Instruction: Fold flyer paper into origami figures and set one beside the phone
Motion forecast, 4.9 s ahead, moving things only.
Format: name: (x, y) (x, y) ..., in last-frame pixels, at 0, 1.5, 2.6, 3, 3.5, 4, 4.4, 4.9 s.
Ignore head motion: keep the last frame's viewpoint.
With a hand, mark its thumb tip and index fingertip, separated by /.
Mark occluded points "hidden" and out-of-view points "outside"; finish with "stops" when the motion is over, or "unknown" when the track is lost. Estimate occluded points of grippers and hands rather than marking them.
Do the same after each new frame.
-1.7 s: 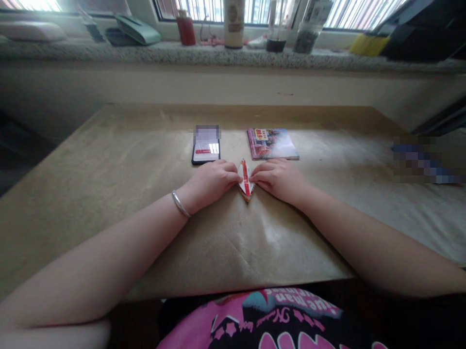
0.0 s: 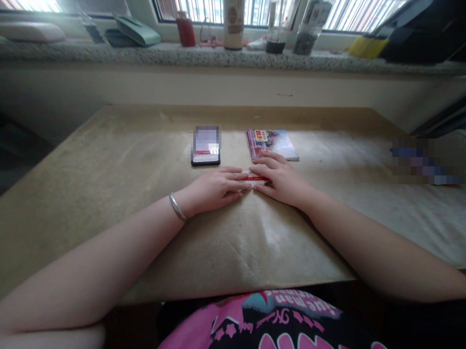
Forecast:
left hand: (241, 194)/(256, 187) (234, 185)/(230, 188) (236, 184)/(230, 186) (238, 183)/(237, 185) (243, 186)/(237, 189) stops
right hand: (254, 186)/(250, 170) (274, 183)/(274, 187) (271, 174)/(258, 174) (252, 187)/(252, 188) (253, 188)/(253, 187) (253, 186)/(254, 187) (251, 187)/(252, 187) (254, 189)/(255, 191)

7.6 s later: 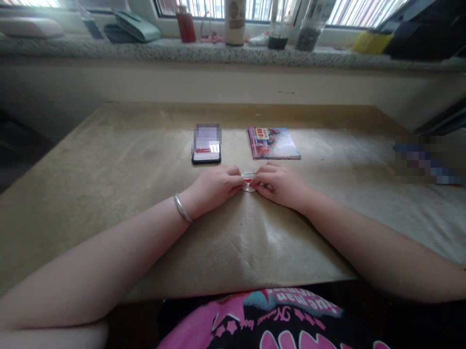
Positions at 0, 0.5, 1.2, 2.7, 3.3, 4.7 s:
left hand: (242, 186)/(242, 188) (242, 185)/(245, 184) (232, 185)/(237, 189) (242, 188)/(248, 180) (247, 193)/(251, 181) (241, 188)/(246, 186)
right hand: (255, 186)/(252, 188) (257, 182)/(251, 184) (266, 181)/(260, 185) (267, 181)/(255, 176) (257, 186)/(251, 187) (256, 189)/(253, 187)

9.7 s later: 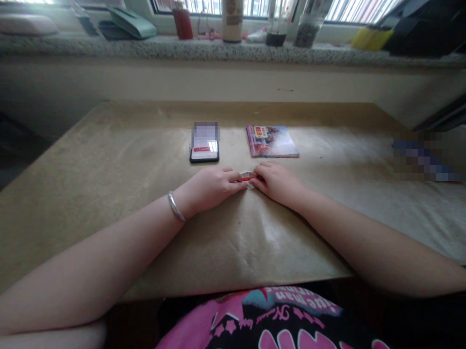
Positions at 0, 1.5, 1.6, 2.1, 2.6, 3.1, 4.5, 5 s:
left hand: (240, 189)/(248, 185) (242, 187)/(243, 186) (242, 187)/(244, 186) (242, 189)/(248, 185) (241, 190)/(247, 185) (241, 189)/(250, 185) (234, 182)/(237, 178) (241, 187)/(241, 172)
right hand: (251, 180)/(255, 181) (256, 185)/(252, 186) (257, 185)/(251, 186) (255, 181)/(252, 183) (256, 178)/(251, 180) (256, 183)/(251, 185) (268, 170)/(260, 170) (253, 185)/(253, 176)

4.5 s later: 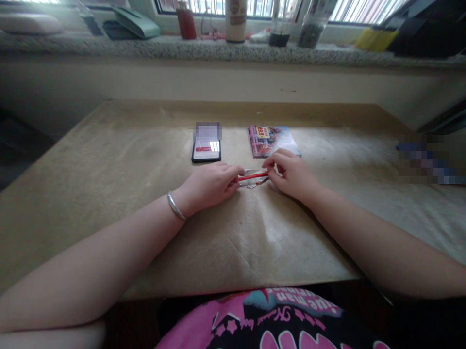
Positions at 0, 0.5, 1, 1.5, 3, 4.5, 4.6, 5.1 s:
left hand: (237, 182)/(240, 178) (244, 187)/(243, 172) (242, 186)/(241, 175) (241, 183)/(250, 158) (244, 189)/(248, 186) (244, 183)/(239, 184) (243, 183)/(239, 185) (241, 182)/(246, 182)
right hand: (270, 170)/(263, 171) (255, 185)/(255, 176) (254, 179)/(253, 171) (255, 177)/(255, 176) (262, 184)/(260, 187) (252, 182)/(251, 185) (252, 181)/(252, 185) (253, 179)/(255, 184)

